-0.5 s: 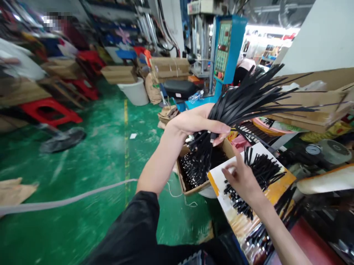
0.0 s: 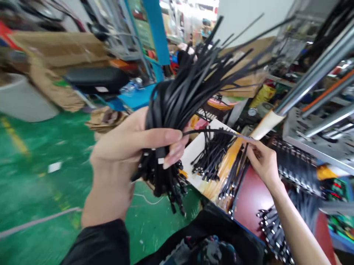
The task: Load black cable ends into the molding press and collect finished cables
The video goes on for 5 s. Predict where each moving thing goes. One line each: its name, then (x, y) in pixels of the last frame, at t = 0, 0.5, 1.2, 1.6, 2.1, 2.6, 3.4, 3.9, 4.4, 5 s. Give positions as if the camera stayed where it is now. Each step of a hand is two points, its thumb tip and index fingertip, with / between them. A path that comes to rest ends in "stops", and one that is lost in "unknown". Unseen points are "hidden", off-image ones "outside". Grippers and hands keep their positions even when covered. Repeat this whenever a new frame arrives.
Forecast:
large bundle of black cables: (169, 114) (245, 173) (237, 184) (241, 184) (241, 181) stops
row of molded black cables: (293, 160) (293, 160) (293, 160) (293, 160) (288, 164) (289, 180) (294, 231) (287, 235) (279, 250) (220, 151)
black plastic molding sprue: hidden hidden hidden hidden hidden hidden (324, 206) outside hidden hidden
left hand: (188, 137)/(191, 131) (258, 173)/(249, 174) (242, 179)/(244, 164) (246, 176)/(246, 164) (244, 173)/(242, 159) (249, 173)/(250, 162) (299, 240)/(315, 257) (308, 254)/outside outside (219, 162)/(220, 153)
right hand: (247, 148)/(243, 142) (253, 184)/(245, 176) (247, 169)/(245, 169) (256, 180)/(254, 180) (305, 168)/(303, 162) unknown

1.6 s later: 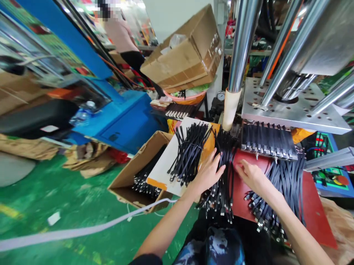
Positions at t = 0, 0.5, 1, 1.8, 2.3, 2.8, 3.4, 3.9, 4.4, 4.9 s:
row of molded black cables: (268, 138) (263, 139) (265, 156) (269, 210) (269, 212) (263, 230) (192, 151) stops
black plastic molding sprue: hidden hidden hidden (287, 178) outside hidden hidden hidden hidden hidden
left hand: (224, 167)/(223, 153) (223, 163)/(219, 150) (226, 163)/(225, 150) (268, 222)/(293, 227) (283, 229)/(279, 249) outside (180, 168)/(187, 156) (200, 222)/(207, 218) (207, 237)/(207, 231) (220, 219)/(224, 230)
right hand: (237, 166)/(236, 166) (278, 138)/(278, 132) unknown

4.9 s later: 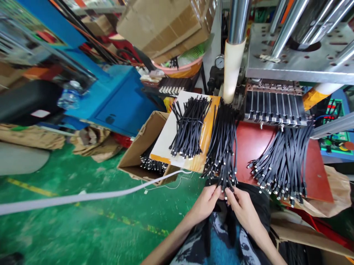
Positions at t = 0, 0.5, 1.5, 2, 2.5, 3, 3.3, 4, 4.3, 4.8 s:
pair of flat black cables: (226, 184) (243, 177) (269, 165) (267, 151) (264, 152) (252, 129) (252, 105) (250, 104) (252, 105) (249, 110)
left hand: (223, 184)/(227, 193) (219, 200)/(218, 180) (276, 169)/(280, 187) (277, 133)/(279, 137) (274, 135)/(272, 141) (251, 99)/(251, 102) (248, 97)/(251, 90) (251, 126)/(257, 114) (259, 116)/(257, 103) (256, 90)/(252, 94)
right hand: (225, 187)/(226, 200) (239, 191)/(242, 203) (269, 183)/(263, 184) (263, 161)/(259, 169) (261, 149)/(256, 157) (250, 153)/(257, 164) (256, 93)/(260, 105) (254, 94)/(256, 95) (266, 106)/(257, 99) (265, 84)/(259, 84)

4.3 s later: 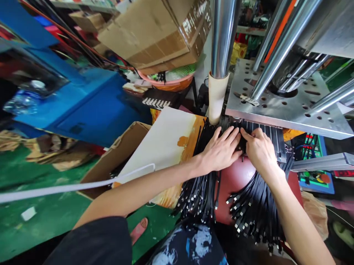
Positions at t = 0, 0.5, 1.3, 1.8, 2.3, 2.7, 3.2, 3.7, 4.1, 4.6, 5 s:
pair of flat black cables: hidden hidden (218, 209) (244, 213) (254, 205) (250, 207) (243, 189) (250, 139) stops
left hand: (242, 151)/(242, 135) (242, 121)/(238, 123) (220, 196)/(224, 194) (247, 204)/(247, 209) (248, 217)/(250, 210) (261, 192)/(259, 200) (253, 166)/(250, 171) (243, 128)/(245, 120) (239, 156)/(248, 147) (250, 164)/(252, 145) (254, 134)/(252, 124)
right hand: (250, 140)/(243, 130) (251, 116)/(245, 113) (232, 214)/(237, 226) (243, 235)/(251, 255) (250, 200)/(247, 210) (247, 209)/(241, 206) (232, 199)/(236, 212) (254, 135)/(255, 143) (248, 128)/(251, 137) (261, 142)/(253, 136) (260, 130)/(255, 126)

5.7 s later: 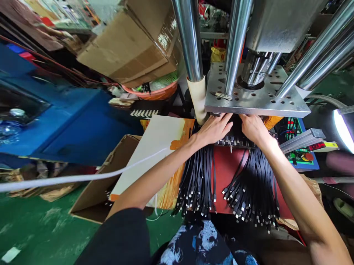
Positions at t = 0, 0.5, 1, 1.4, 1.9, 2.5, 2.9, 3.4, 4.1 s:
pair of flat black cables: hidden hidden (233, 206) (248, 188) (248, 186) (236, 169) (246, 135) (249, 132) (249, 132)
left hand: (230, 125)/(230, 120) (201, 164)/(196, 175) (240, 191)/(239, 204) (235, 221)/(228, 232) (255, 179)/(252, 185) (246, 143)/(244, 149) (238, 126)/(240, 118) (240, 149)/(244, 141) (247, 156)/(248, 141)
right hand: (245, 123)/(239, 118) (255, 180)/(255, 186) (229, 225)/(237, 245) (251, 178)/(245, 186) (243, 191)/(240, 199) (226, 199)/(232, 212) (246, 128)/(252, 135) (244, 126)/(245, 131) (255, 131)/(248, 126)

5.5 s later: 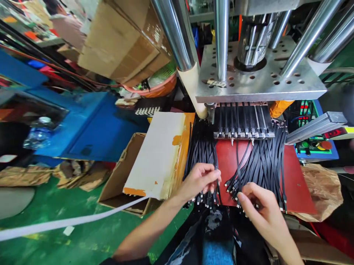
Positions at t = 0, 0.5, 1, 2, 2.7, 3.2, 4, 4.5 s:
pair of flat black cables: (218, 188) (238, 189) (238, 175) (233, 162) (262, 118) (261, 120) (264, 121) (264, 119)
left hand: (222, 172)/(217, 184) (241, 207)/(232, 215) (247, 163)/(248, 161) (245, 132)/(248, 134) (255, 143)/(261, 134) (260, 135)/(261, 132) (264, 148)/(265, 131) (268, 134)/(264, 117)
right hand: (238, 195)/(243, 207) (234, 213)/(241, 214) (235, 188)/(235, 194) (227, 192)/(232, 203) (255, 109)/(259, 116) (257, 109)/(264, 117) (257, 108)/(260, 113) (275, 126)/(262, 114)

